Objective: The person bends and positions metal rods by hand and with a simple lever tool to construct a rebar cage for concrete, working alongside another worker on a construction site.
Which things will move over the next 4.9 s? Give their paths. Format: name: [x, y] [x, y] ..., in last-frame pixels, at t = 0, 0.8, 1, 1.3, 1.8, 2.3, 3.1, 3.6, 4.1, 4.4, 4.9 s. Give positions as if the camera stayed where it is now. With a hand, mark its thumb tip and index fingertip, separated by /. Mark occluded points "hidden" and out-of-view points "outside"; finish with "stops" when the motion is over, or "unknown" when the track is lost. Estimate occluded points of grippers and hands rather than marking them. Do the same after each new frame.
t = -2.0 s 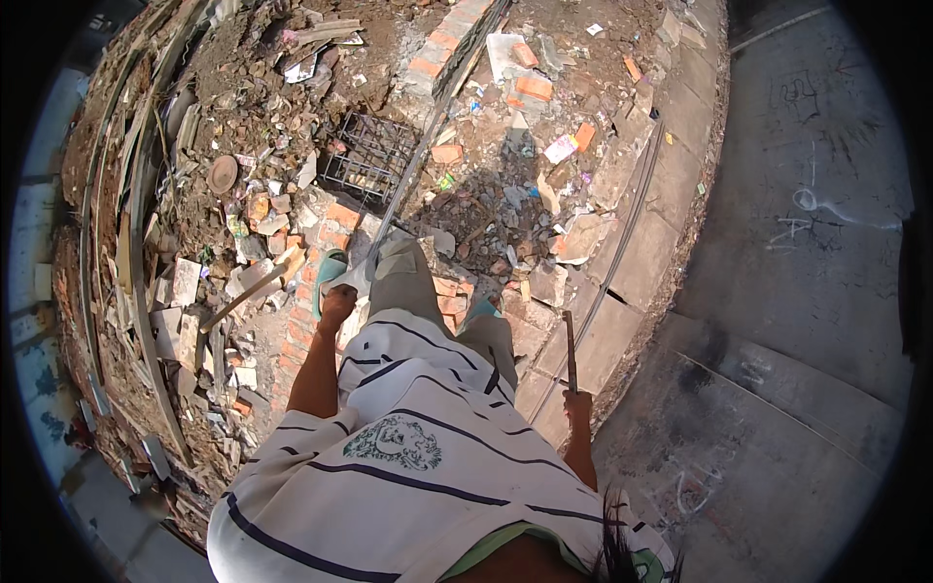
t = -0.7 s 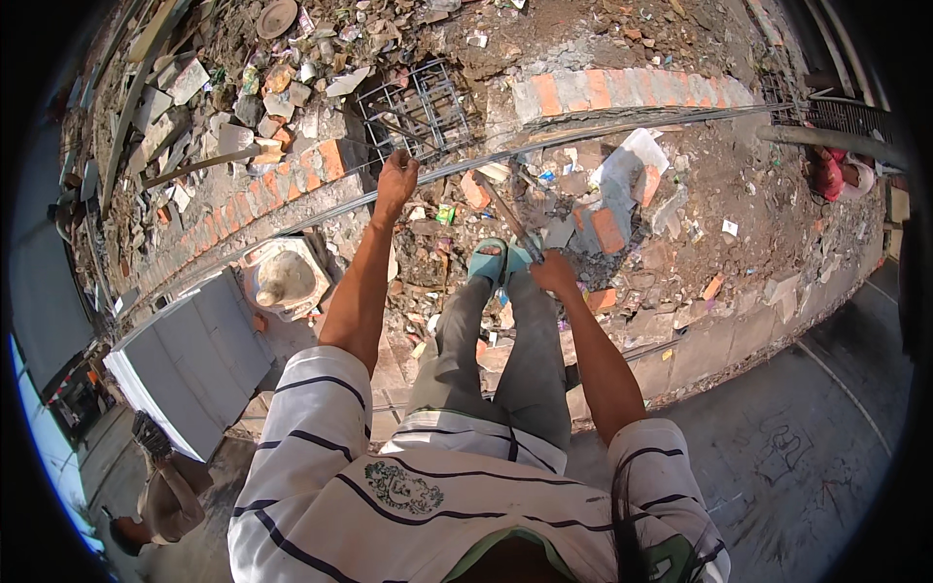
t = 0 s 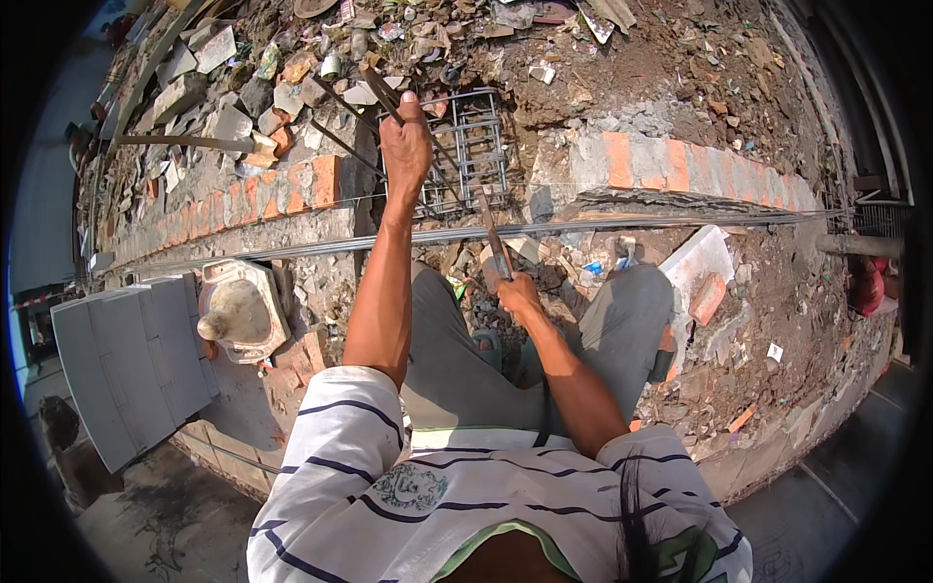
metal rebar bending lever: [494, 245] [482, 222] [480, 218] [475, 223] [488, 229] [496, 227] [484, 256] stops
dark steel rebar rod: [414, 134] [417, 130] [416, 128] [415, 127] [421, 126] [421, 126] [422, 153] [424, 141] [427, 143] [424, 140] [419, 149]
left hand: [409, 96]/[416, 132] [419, 80]/[419, 81] [410, 65]/[412, 94] [408, 57]/[415, 91] [411, 62]/[415, 96] [416, 64]/[416, 100] [422, 98]/[429, 114] [409, 76]/[421, 97] [415, 79]/[428, 83] [402, 75]/[417, 79] [392, 76]/[413, 95]
right hand: [499, 281]/[506, 282] [492, 254]/[496, 252] [488, 255]/[496, 236] [481, 259]/[488, 243] [492, 253]/[499, 253] [498, 256]/[502, 263] [488, 289]/[492, 293] [487, 291]/[491, 295] [486, 295]/[491, 299] stops

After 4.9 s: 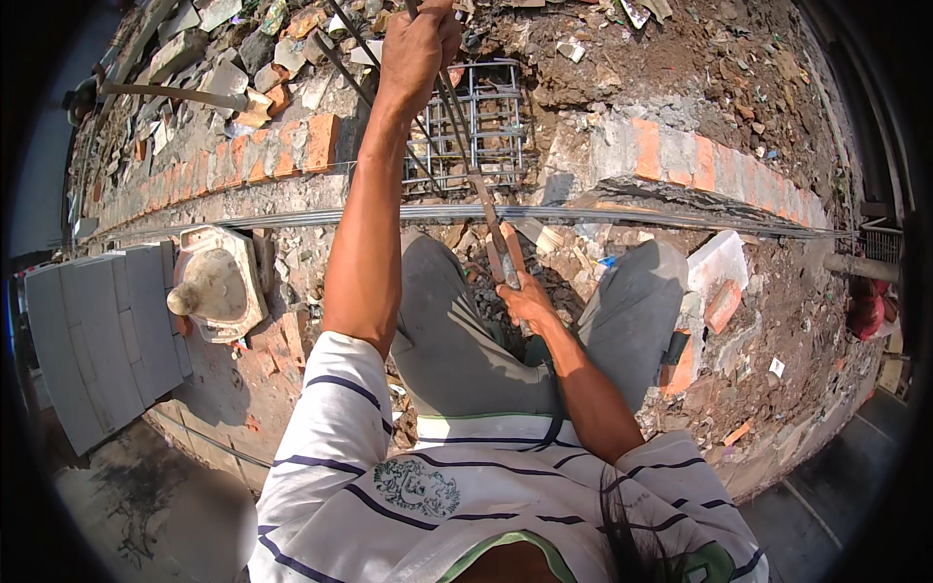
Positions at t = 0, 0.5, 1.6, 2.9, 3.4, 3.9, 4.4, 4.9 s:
metal rebar bending lever: [497, 238] [495, 239] [487, 244] [474, 231] [488, 233] [490, 231] [529, 228] [516, 235]
dark steel rebar rod: [443, 90] [450, 84] [440, 68] [429, 33] [439, 56] [433, 66] [436, 76] [433, 83]
left hand: [423, 0]/[445, 26] [447, 7]/[450, 36] outside/[420, 13] outside/[358, 3] outside/[404, 3] outside/[407, 15] [436, 1]/[437, 1] [437, 4]/outside
right hand: [498, 289]/[504, 284] [499, 285]/[505, 277] [498, 274]/[489, 282] [470, 246]/[466, 257] [484, 270]/[494, 282] [497, 279]/[508, 241] [540, 268]/[532, 239] [527, 260]/[507, 236]

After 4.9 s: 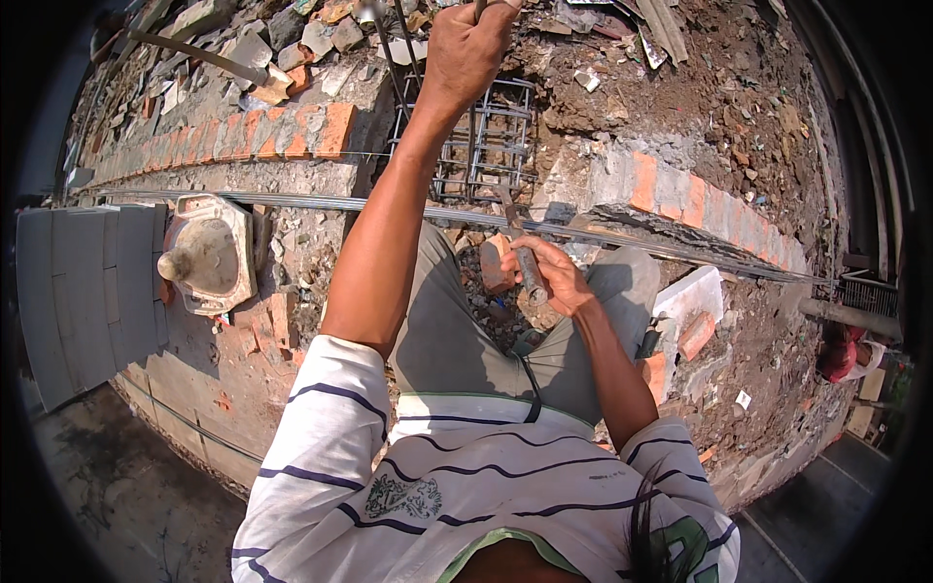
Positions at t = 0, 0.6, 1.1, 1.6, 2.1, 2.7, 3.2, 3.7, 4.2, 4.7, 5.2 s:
metal rebar bending lever: [520, 245] [493, 250] [485, 254] [479, 254] [480, 248] [478, 240] [477, 230] [483, 229] [477, 214] [480, 233] [490, 222]
dark steel rebar rod: [474, 96] [476, 98] [477, 96] [480, 81] [496, 59] [503, 35] [511, 19] [513, 16] [507, 10] [511, 33] [515, 23]
left hand: [494, 25]/[498, 18] [493, 27]/[503, 10] [499, 9]/[499, 19] outside/[500, 15] outside outside outside outside outside outside outside
right hand: [528, 269]/[512, 245] [491, 271]/[500, 238] [485, 286]/[485, 272] [490, 275]/[472, 286] [484, 275]/[472, 291] [480, 264]/[468, 282] [479, 253]/[464, 270] [485, 255]/[476, 270] [474, 226]/[465, 238] [481, 248]/[473, 261] [490, 234]/[482, 244]

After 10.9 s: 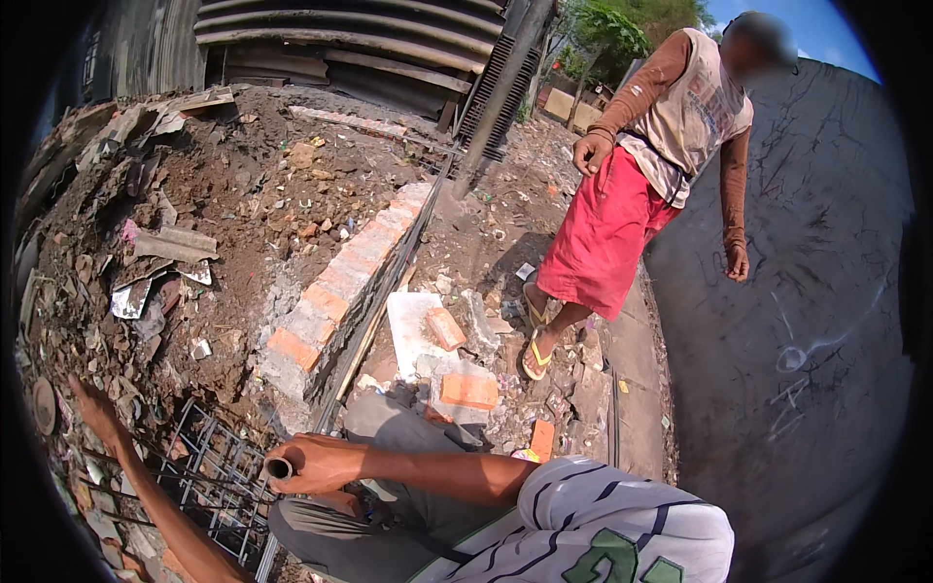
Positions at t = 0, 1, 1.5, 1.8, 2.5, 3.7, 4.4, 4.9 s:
metal rebar bending lever: [281, 471] [385, 472] [398, 473] [410, 565] outside [463, 574] [451, 576] [417, 554]
left hand: [75, 376]/[94, 397] [110, 428]/[104, 439] [412, 482]/[484, 497] outside/[485, 568] outside outside/[521, 560] outside/[455, 574] [446, 562]/[437, 554]
right hand: [279, 483]/[292, 477] [350, 458]/[335, 429] [451, 476]/[393, 484] [465, 548]/[409, 582] [533, 285]/[536, 289] [160, 236]/[169, 243] [250, 206]/[256, 208] [270, 243]/[273, 246]

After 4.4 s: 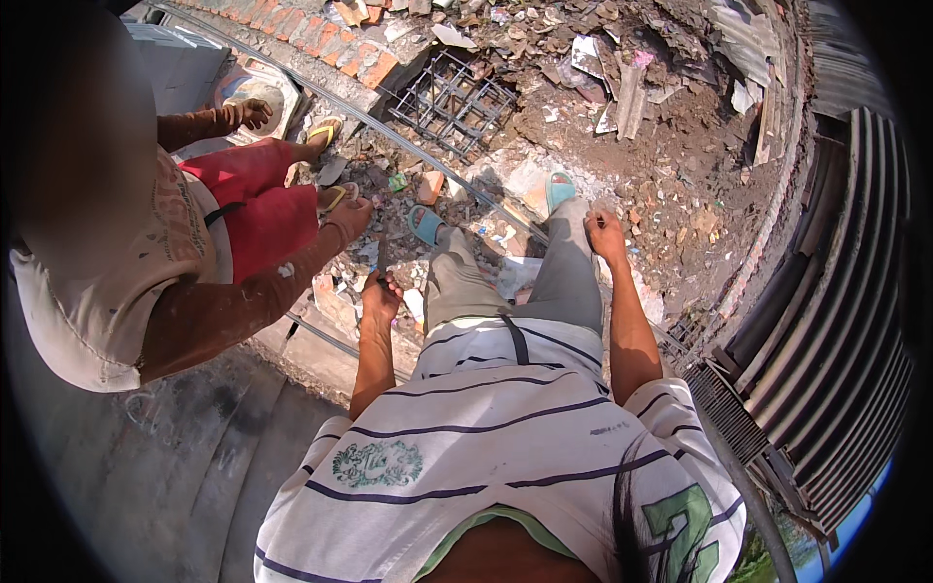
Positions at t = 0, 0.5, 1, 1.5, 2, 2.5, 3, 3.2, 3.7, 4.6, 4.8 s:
metal rebar bending lever: [382, 265] [398, 244] [412, 259] [406, 261] hidden hidden hidden [461, 190] stops
left hand: [377, 269]/[386, 272] [387, 263]/[393, 261] [405, 274]/[410, 272] [410, 271]/[415, 277] [469, 276]/[463, 280] [464, 260]/[457, 264] [435, 288]/[426, 303] [434, 298]/[424, 319] [467, 214]/[457, 211] stops
right hand: [588, 216]/[593, 215] [576, 217]/[578, 216] [572, 187]/[573, 188] [491, 106]/[490, 97] [468, 86]/[465, 81] [469, 86]/[465, 81] [472, 83]/[467, 78] [473, 78]/[463, 75] [453, 67]/[439, 81] [470, 72]/[462, 64] [472, 72]/[464, 66]

